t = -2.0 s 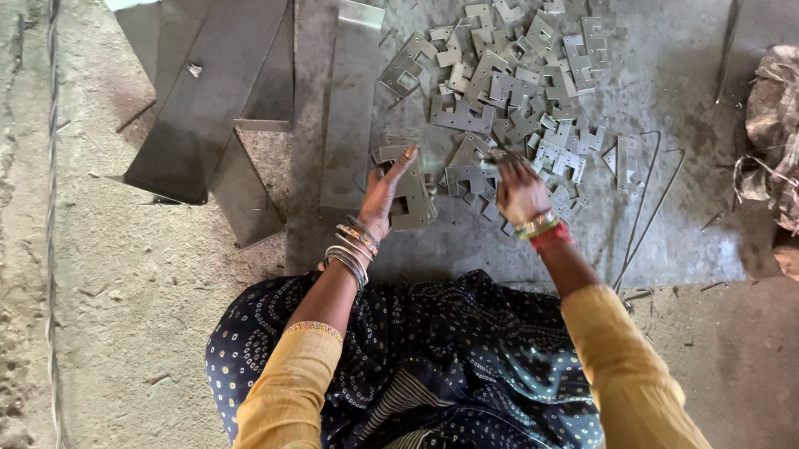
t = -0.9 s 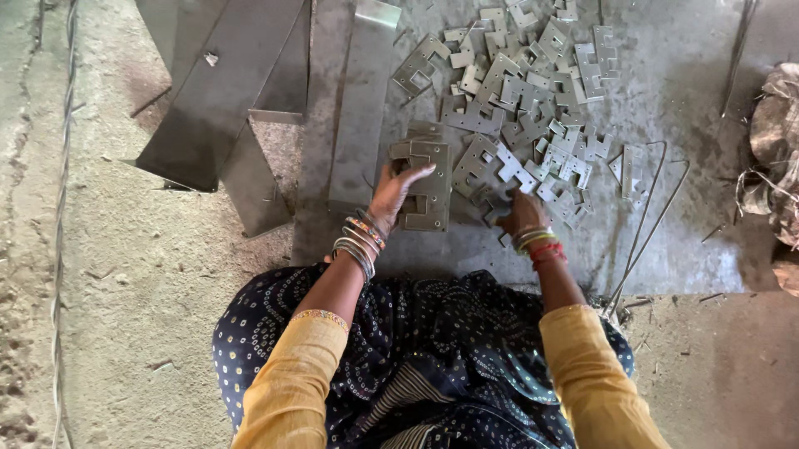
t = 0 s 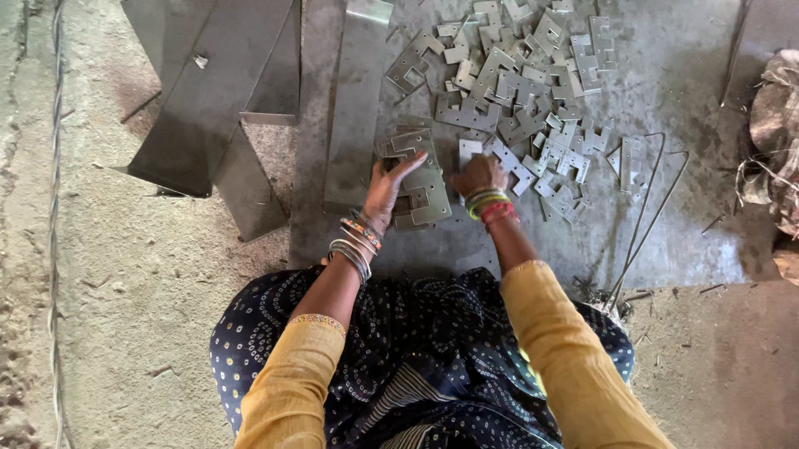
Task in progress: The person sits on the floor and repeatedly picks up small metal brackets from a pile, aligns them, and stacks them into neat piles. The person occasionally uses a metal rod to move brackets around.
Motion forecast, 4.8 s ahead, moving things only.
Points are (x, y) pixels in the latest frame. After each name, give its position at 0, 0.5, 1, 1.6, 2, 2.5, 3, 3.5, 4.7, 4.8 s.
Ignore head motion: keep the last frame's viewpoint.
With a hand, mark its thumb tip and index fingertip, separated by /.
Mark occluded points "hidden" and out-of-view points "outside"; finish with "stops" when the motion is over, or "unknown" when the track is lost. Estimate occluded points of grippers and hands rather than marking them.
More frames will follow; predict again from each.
left hand: (419, 162)/(416, 151) (419, 156)/(427, 160) (422, 156)/(415, 151) (427, 164)/(426, 158) (417, 159)/(417, 151) (414, 153)/(408, 148) (426, 164)/(425, 156) (406, 152)/(416, 146) (398, 150)/(408, 153) (397, 148)/(404, 144)
right hand: (451, 180)/(474, 180) (504, 172)/(513, 151) (510, 175)/(523, 162) (487, 173)/(503, 154) (469, 135)/(465, 117) (474, 192)/(470, 164) (484, 146)/(492, 129) (491, 160)/(495, 147) (478, 193)/(492, 180) (481, 191)/(491, 179)

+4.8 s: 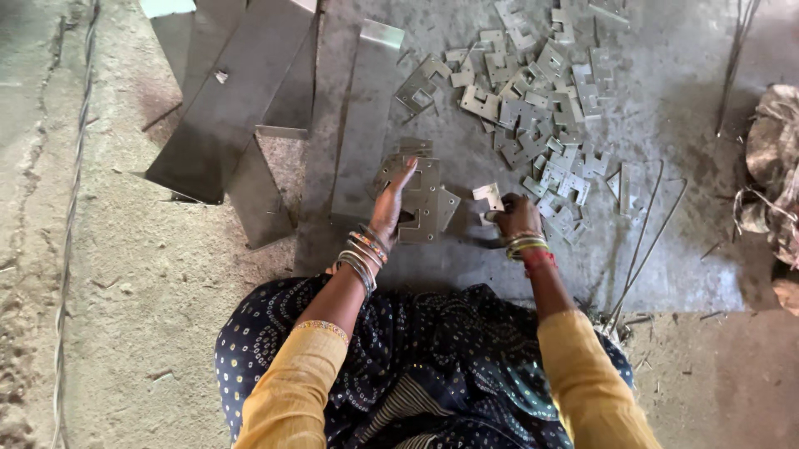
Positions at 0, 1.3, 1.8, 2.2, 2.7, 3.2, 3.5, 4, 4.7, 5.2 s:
stack of notched metal brackets: (419, 197) (444, 231) (476, 242) (474, 253) (470, 256) (468, 256) (469, 252) (480, 250) (467, 252) (465, 246)
left hand: (411, 163)/(417, 161) (441, 245)/(427, 202) (439, 258)/(456, 227) (444, 257)/(465, 231) (439, 265)/(451, 238) (432, 266)/(450, 237) (460, 274)/(452, 240) (465, 243)/(467, 237) (435, 286)/(457, 225) (425, 254)/(452, 218)
right hand: (492, 208)/(502, 196) (442, 258)/(446, 229) (464, 279)/(499, 225) (463, 282)/(489, 237) (462, 277)/(503, 227) (464, 276)/(492, 230) (468, 275)/(502, 223) (465, 273)/(496, 221) (465, 271)/(492, 219) (489, 263)/(488, 254)

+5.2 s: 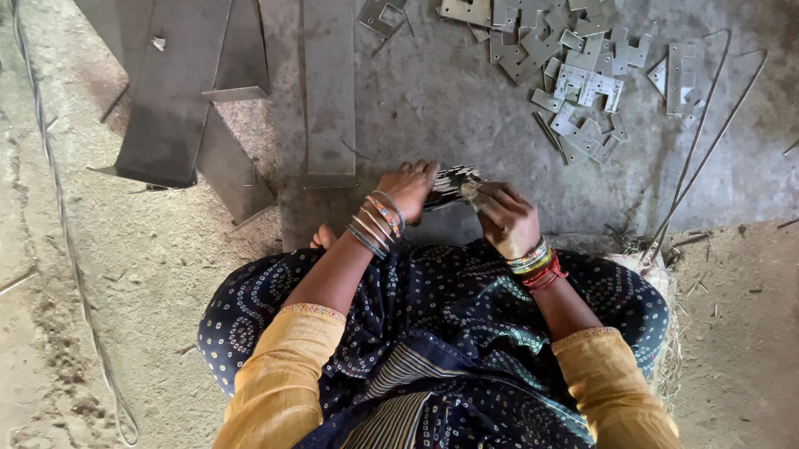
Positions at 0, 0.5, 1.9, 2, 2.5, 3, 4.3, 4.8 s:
stack of notched metal brackets: (449, 187) (451, 194) (435, 177) (429, 180) (366, 138) (297, 32) (295, 19) (295, 19)
long narrow metal tray with bent ends: (330, 77) (330, 77) (330, 77) (330, 77) (313, 65) (308, 82) (314, 109) (314, 109)
left hand: (413, 202)/(437, 158) (423, 200)/(437, 174) (429, 162)/(399, 136) (391, 185)/(370, 147) (350, 181)/(351, 183) (350, 186)/(352, 187) (397, 183)/(385, 164) (412, 170)/(404, 157)
right hand: (475, 201)/(469, 192) (452, 220)/(468, 150) (439, 200)/(452, 156) (436, 203)/(449, 163) (374, 165)/(396, 123) (313, 66)/outside (500, 132)/(513, 107) (471, 174)/(460, 145)

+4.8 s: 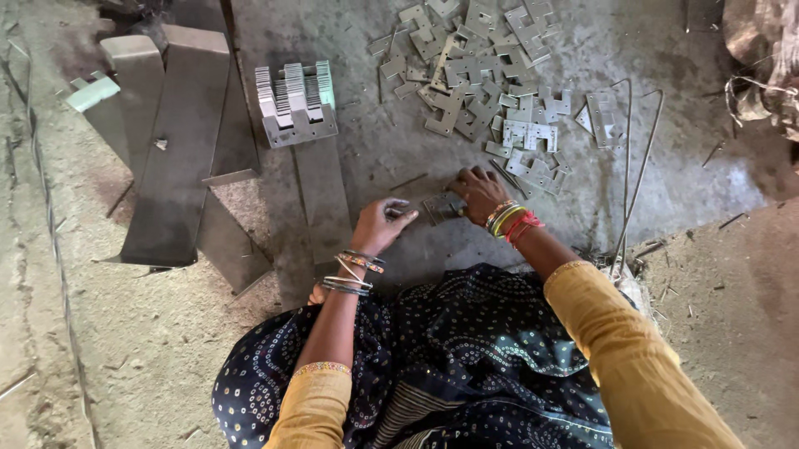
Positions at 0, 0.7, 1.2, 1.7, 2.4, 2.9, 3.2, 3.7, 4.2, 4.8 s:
left hand: (416, 214)/(405, 204) (416, 209)/(409, 204) (409, 211)/(406, 204) (414, 219)/(410, 211) (421, 191)/(420, 199) (399, 185)/(404, 191) (389, 181)/(386, 177) (403, 197)/(397, 185) (405, 196)/(397, 185) (386, 181)/(391, 180)
right hand: (465, 211)/(451, 188) (533, 148)/(538, 140) (618, 121)/(615, 107) (580, 133)/(576, 121) (502, 187)/(502, 166) (475, 161)/(487, 146) (459, 175)/(461, 156) (491, 184)/(479, 162) (474, 181)/(467, 154) (470, 172)/(468, 150)

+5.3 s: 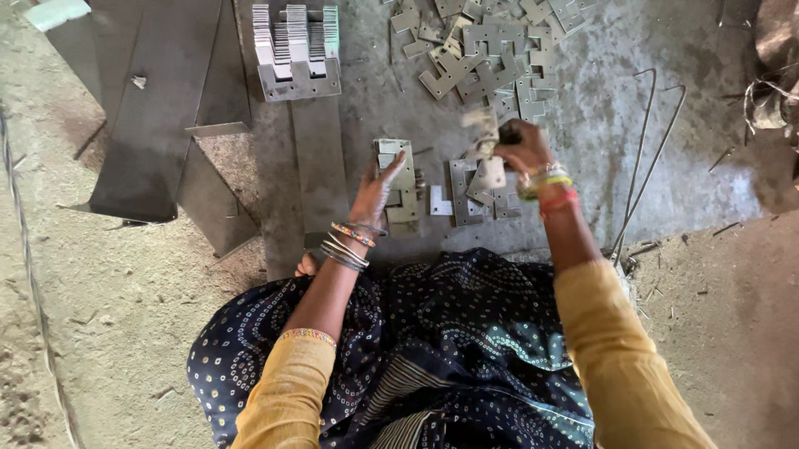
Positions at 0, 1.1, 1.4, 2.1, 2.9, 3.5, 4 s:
second stack of notched metal brackets: (398, 187) (403, 185) (401, 192) (406, 192) (402, 189) (399, 192) (380, 169)
left hand: (399, 156)/(384, 151) (383, 151)/(399, 161) (358, 150)/(408, 160) (375, 150)/(414, 161) (368, 146)/(401, 149) (369, 147)/(409, 160) (337, 131)/(375, 132)
right hand: (487, 150)/(496, 140) (510, 161)/(511, 148) (504, 187)/(533, 178) (495, 184)/(518, 169) (450, 190)/(484, 163) (468, 165)/(457, 136) (449, 210)/(453, 196)

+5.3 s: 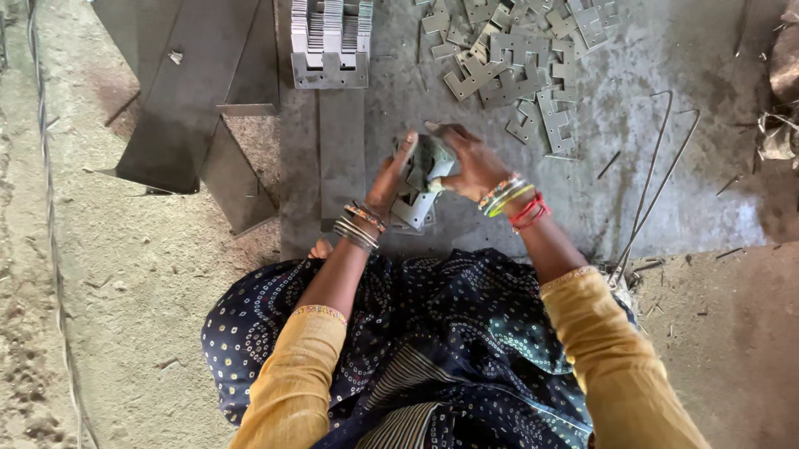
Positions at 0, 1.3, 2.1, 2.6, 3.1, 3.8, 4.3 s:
second stack of notched metal brackets: (422, 178) (427, 178) (358, 128) (359, 102) (378, 120) (405, 140) (403, 138)
V-shaped hooked metal rod: (658, 175) (658, 175) (658, 175) (658, 175) (658, 175) (681, 129) outside
left hand: (409, 138)/(427, 152) (387, 134)/(407, 134) (385, 103)/(373, 101) (370, 93)/(372, 92) (385, 108)/(388, 108) (419, 127)/(418, 137) (419, 128)/(414, 133)
right hand: (430, 184)/(425, 125) (436, 198)/(453, 151) (366, 161)/(371, 129) (342, 48)/outside (551, 167)/(579, 139) (645, 191)/(657, 196) outside

